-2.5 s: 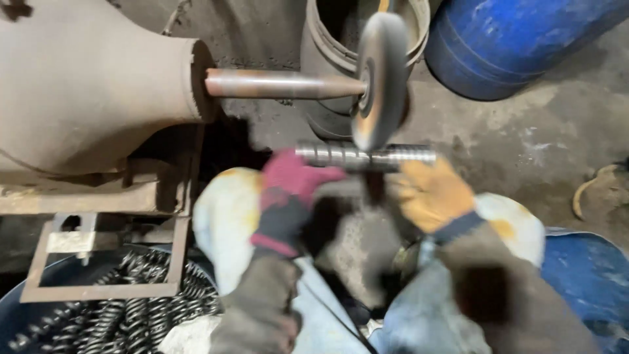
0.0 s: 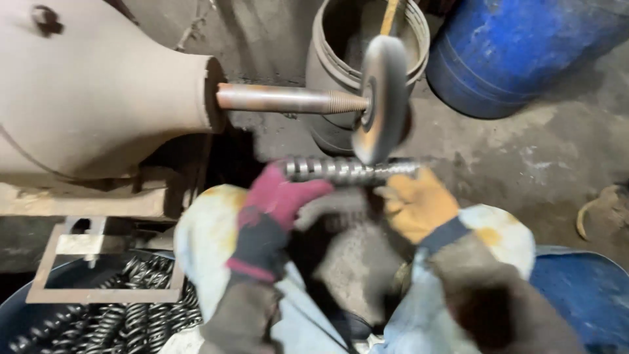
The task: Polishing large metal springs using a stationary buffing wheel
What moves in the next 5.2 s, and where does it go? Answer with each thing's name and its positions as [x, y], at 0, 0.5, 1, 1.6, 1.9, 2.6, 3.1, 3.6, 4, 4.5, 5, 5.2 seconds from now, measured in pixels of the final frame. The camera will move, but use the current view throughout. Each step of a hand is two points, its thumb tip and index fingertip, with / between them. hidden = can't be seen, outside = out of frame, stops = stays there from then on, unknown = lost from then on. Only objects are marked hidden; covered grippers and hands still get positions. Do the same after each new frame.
large metal coil spring: [351, 170] [430, 180] [310, 171] [306, 171] [308, 169] [302, 172] [417, 182] [301, 170] [405, 183] [398, 176] [311, 168] [302, 167]
left hand: [333, 187]/[327, 176] [398, 187]/[371, 172] [304, 184]/[278, 169] [291, 132]/[289, 147] [221, 121]/[249, 146] [294, 191]/[281, 165] [387, 197]/[358, 179] [280, 193]/[252, 176] [380, 190]/[346, 171] [373, 182]/[355, 181] [297, 191]/[261, 183] [290, 191]/[242, 170]
right hand: [401, 188]/[400, 192] [459, 194]/[465, 191] [350, 181]/[371, 179] [351, 179]/[362, 171] [346, 178]/[360, 172] [345, 181]/[357, 177] [457, 189]/[458, 200] [349, 182]/[362, 179] [424, 210]/[431, 207] [436, 182]/[440, 192] [349, 176]/[363, 174] [344, 177]/[354, 175]

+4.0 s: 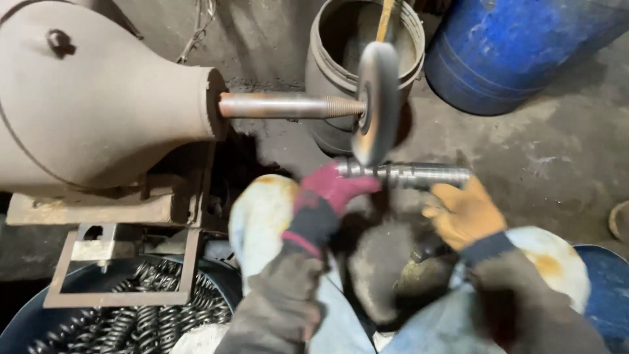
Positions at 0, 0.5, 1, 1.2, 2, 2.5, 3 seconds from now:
large metal coil spring: [403, 175] [396, 168] [312, 164] [304, 163] [312, 173] [307, 167] [302, 171]
left hand: [378, 182]/[346, 166] [371, 174]/[355, 175] [298, 185]/[264, 180] [292, 186]/[246, 169] [286, 188]/[236, 174] [282, 175]/[230, 166] [267, 172]/[217, 169]
right hand: [423, 201]/[431, 198] [434, 174]/[439, 183] [350, 171]/[363, 168] [345, 172]/[355, 170] [351, 188]/[356, 176] [355, 174]/[366, 170] [350, 183]/[352, 176]

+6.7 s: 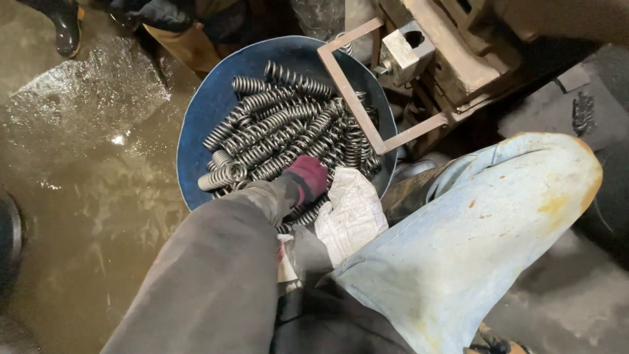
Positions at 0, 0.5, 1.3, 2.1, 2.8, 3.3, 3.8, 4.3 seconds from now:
large metal coil spring: hidden [317, 166] outside outside outside outside outside outside
left hand: [316, 186]/[311, 184] [329, 190]/[276, 164] outside outside outside outside/[620, 176] outside outside

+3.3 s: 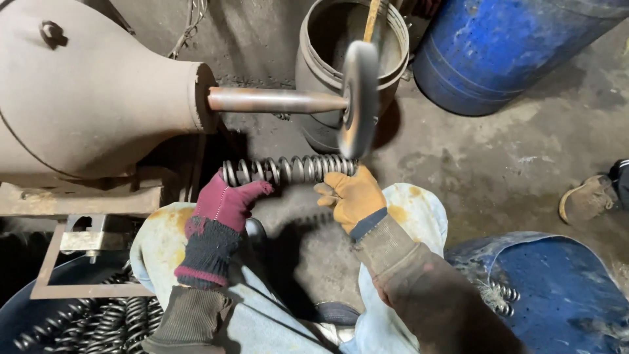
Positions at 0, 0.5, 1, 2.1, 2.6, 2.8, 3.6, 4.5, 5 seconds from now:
large metal coil spring: [290, 170] [405, 174] [342, 167] [303, 170] [355, 164] [292, 162] [316, 167] [411, 172] [337, 167]
left hand: [273, 193]/[247, 181] [372, 171]/[346, 180] [321, 193]/[310, 181] [292, 184]/[283, 169] [342, 179]/[330, 168] [283, 184]/[253, 162] [308, 185]/[280, 175] [376, 184]/[348, 179] [319, 185]/[297, 174]
right hand: [335, 176]/[345, 171] [422, 187]/[439, 196] [394, 169]/[394, 180] [355, 169]/[354, 174] [389, 183]/[387, 193] [354, 167]/[356, 179] [370, 176]/[376, 178] [431, 187]/[446, 190] [380, 198]/[374, 199]

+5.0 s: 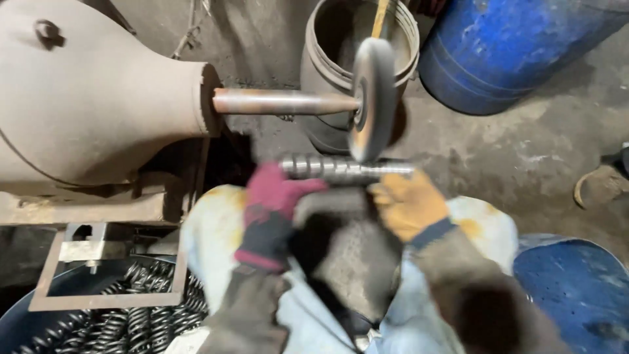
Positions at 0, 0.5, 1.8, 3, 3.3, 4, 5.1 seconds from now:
large metal coil spring: [346, 169] [308, 172] [329, 169] [401, 177] [297, 169] [298, 168] [370, 173]
left hand: [329, 188]/[305, 176] [296, 190]/[271, 173] [312, 188]/[285, 168] [362, 191]/[336, 179] [305, 187]/[279, 174] [285, 195]/[253, 170] [346, 195]/[326, 180]
right hand: [391, 201]/[385, 201] [358, 185]/[364, 179] [374, 179]/[390, 178] [428, 195]/[440, 190] [354, 183]/[366, 182] [359, 176]/[366, 179] [404, 184]/[412, 192]

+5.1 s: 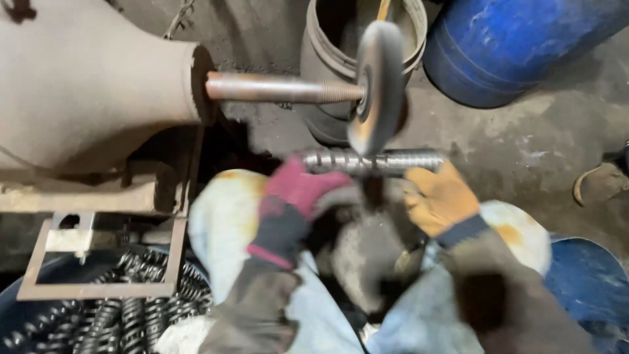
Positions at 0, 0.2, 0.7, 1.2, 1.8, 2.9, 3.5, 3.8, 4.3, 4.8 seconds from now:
large metal coil spring: [374, 161] [297, 161] [361, 161] [423, 177] [403, 171] [295, 176] [296, 182] [296, 174] [293, 184] [299, 176]
left hand: [348, 183]/[328, 168] [282, 171]/[259, 165] [343, 174]/[329, 164] [391, 183]/[365, 170] [369, 176]/[335, 174] [284, 198]/[249, 186] [280, 213]/[242, 189] [283, 208]/[246, 190] [261, 194]/[242, 180] [260, 169]/[237, 165]
right hand: [408, 175]/[416, 182] [354, 169]/[364, 170] [400, 181]/[401, 178] [452, 201]/[460, 196] [431, 185]/[442, 199] [341, 187]/[356, 179] [340, 187]/[349, 192] [341, 177]/[346, 180] [344, 193]/[351, 191] [343, 188]/[350, 183]

